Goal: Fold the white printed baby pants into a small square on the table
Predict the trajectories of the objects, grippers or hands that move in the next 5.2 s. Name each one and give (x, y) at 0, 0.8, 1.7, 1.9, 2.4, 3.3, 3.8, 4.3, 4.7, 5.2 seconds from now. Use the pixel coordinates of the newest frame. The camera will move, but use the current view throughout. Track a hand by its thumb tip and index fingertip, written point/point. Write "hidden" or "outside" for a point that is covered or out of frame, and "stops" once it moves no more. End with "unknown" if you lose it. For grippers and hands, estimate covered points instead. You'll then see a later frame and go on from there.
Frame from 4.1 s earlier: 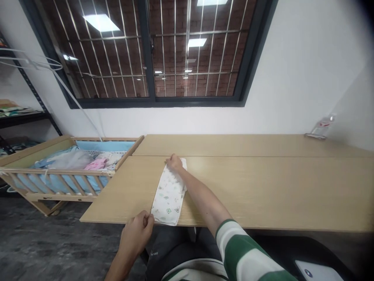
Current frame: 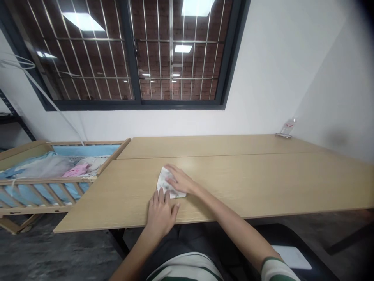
white printed baby pants: (170, 183) (170, 185) (172, 188) (175, 200) (175, 191) (175, 188) (174, 187) (175, 188) (178, 183) (171, 177)
left hand: (175, 202)/(167, 190) (175, 209)/(170, 195) (175, 219)/(171, 202) (167, 227)/(171, 216) (166, 200)/(167, 198) (172, 184)/(166, 174) (183, 194)/(173, 180) (177, 200)/(173, 183) (166, 186)/(171, 182) (165, 180)/(160, 174)
right hand: (166, 178)/(164, 166) (164, 179)/(160, 172) (181, 225)/(174, 198) (188, 226)/(178, 209) (188, 190)/(187, 194) (183, 178)/(187, 166) (176, 192)/(175, 178) (181, 199)/(179, 181) (187, 188)/(179, 178) (178, 167)/(180, 159)

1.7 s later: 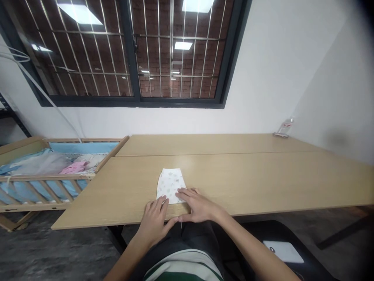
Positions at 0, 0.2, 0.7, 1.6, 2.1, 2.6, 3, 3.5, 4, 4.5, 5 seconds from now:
white printed baby pants: (171, 186) (174, 197) (174, 188) (174, 185) (174, 185) (175, 185) (177, 181) (170, 174) (170, 183) stops
left hand: (174, 216)/(170, 199) (167, 224)/(170, 213) (165, 197)/(166, 195) (171, 181)/(166, 171) (182, 191)/(173, 177) (177, 197)/(172, 181) (165, 184)/(170, 179) (164, 177)/(160, 171) (165, 188)/(161, 186) (183, 202)/(177, 188) (182, 200)/(175, 187)
right hand: (180, 221)/(174, 195) (187, 223)/(177, 206) (187, 187)/(186, 191) (182, 176)/(186, 164) (175, 189)/(174, 176) (181, 196)/(179, 178) (186, 185)/(179, 175) (177, 164)/(179, 157) (171, 168)/(173, 165) (163, 197)/(154, 192) (169, 177)/(165, 170)

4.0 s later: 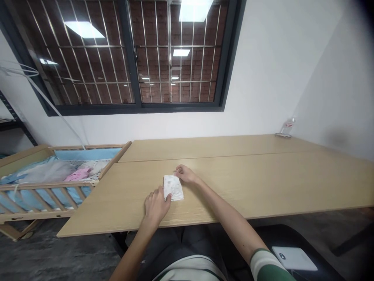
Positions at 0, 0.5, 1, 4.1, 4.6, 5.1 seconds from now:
white printed baby pants: (173, 187) (172, 187) (172, 187) (81, 261) (151, 203) (177, 196)
left hand: (168, 193)/(164, 191) (186, 207)/(180, 193) (186, 205)/(178, 192) unknown
right hand: (173, 173)/(175, 169) (166, 203)/(156, 197) (171, 181)/(167, 175) (120, 265)/(111, 262) (183, 176)/(180, 169) (192, 169)/(188, 167)

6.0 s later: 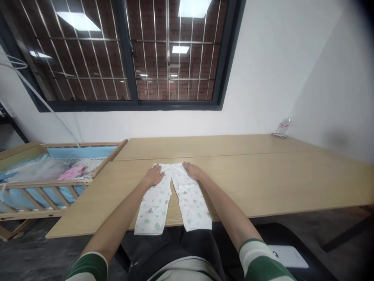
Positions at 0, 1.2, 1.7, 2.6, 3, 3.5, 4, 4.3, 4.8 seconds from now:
white printed baby pants: (172, 192) (170, 191) (159, 193) (153, 195) (153, 195) (153, 195) (153, 195) (154, 196) (157, 198)
left hand: (164, 173)/(162, 167) (202, 214)/(202, 221) (168, 211)/(171, 223) (155, 238)/(153, 219) (148, 235)/(158, 223) (145, 237)/(158, 222) (151, 230)/(157, 220) (138, 228)/(148, 219) (138, 228)/(147, 220)
right hand: (186, 168)/(181, 166) (186, 162)/(187, 160) (163, 156)/(165, 153) (138, 182)/(137, 173) (143, 219)/(134, 210) (156, 171)/(154, 166) (157, 180)/(155, 175) (162, 239)/(155, 213) (169, 225)/(160, 214)

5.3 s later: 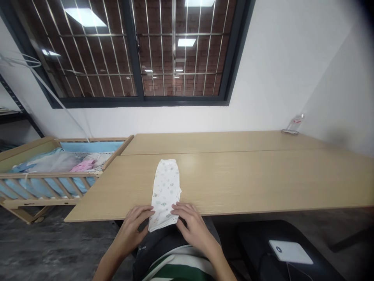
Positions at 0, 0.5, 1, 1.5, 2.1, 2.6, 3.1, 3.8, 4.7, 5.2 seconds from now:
white printed baby pants: (166, 194) (170, 195) (171, 185) (170, 186) (170, 186) (168, 186) (173, 201) (173, 187) stops
left hand: (147, 220)/(155, 213) (155, 214)/(159, 208) (161, 188)/(157, 182) (178, 222)/(174, 206) (176, 218)/(174, 201) (160, 205)/(163, 200) (158, 223)/(164, 210) (163, 187)/(162, 189) (178, 188)/(172, 176) (174, 197)/(170, 180)
right hand: (178, 219)/(169, 214) (183, 207)/(185, 215) (175, 173)/(176, 173) (154, 206)/(145, 195) (164, 177)/(161, 169) (176, 194)/(172, 190) (191, 215)/(179, 209) (184, 183)/(183, 187) (174, 189)/(172, 176) (180, 194)/(179, 178)

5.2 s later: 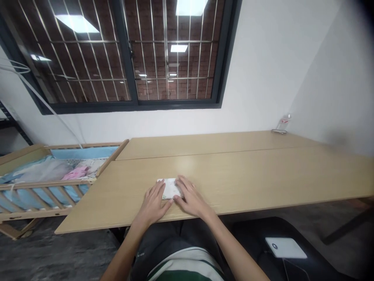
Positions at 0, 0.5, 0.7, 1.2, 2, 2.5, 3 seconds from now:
white printed baby pants: (170, 188) (169, 184) (168, 180) (172, 187) stops
left hand: (170, 200)/(166, 183) (162, 190)/(165, 183) (161, 182)/(162, 180) (164, 192)/(162, 188) (185, 206)/(177, 193) (184, 206)/(176, 193) (165, 187)/(158, 192)
right hand: (176, 196)/(175, 180) (181, 190)/(174, 180) (179, 175)/(176, 168) (170, 175)/(172, 169) (170, 187)/(163, 181) (172, 178)/(168, 171) (175, 173)/(174, 172)

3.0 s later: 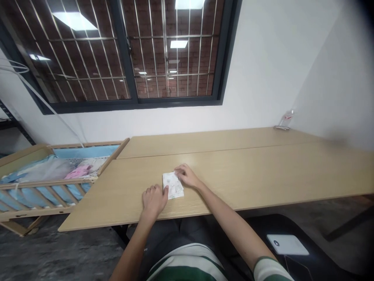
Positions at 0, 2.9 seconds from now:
white printed baby pants: (173, 185) (120, 247)
right hand: (176, 172)/(174, 170) (137, 243)/(132, 240)

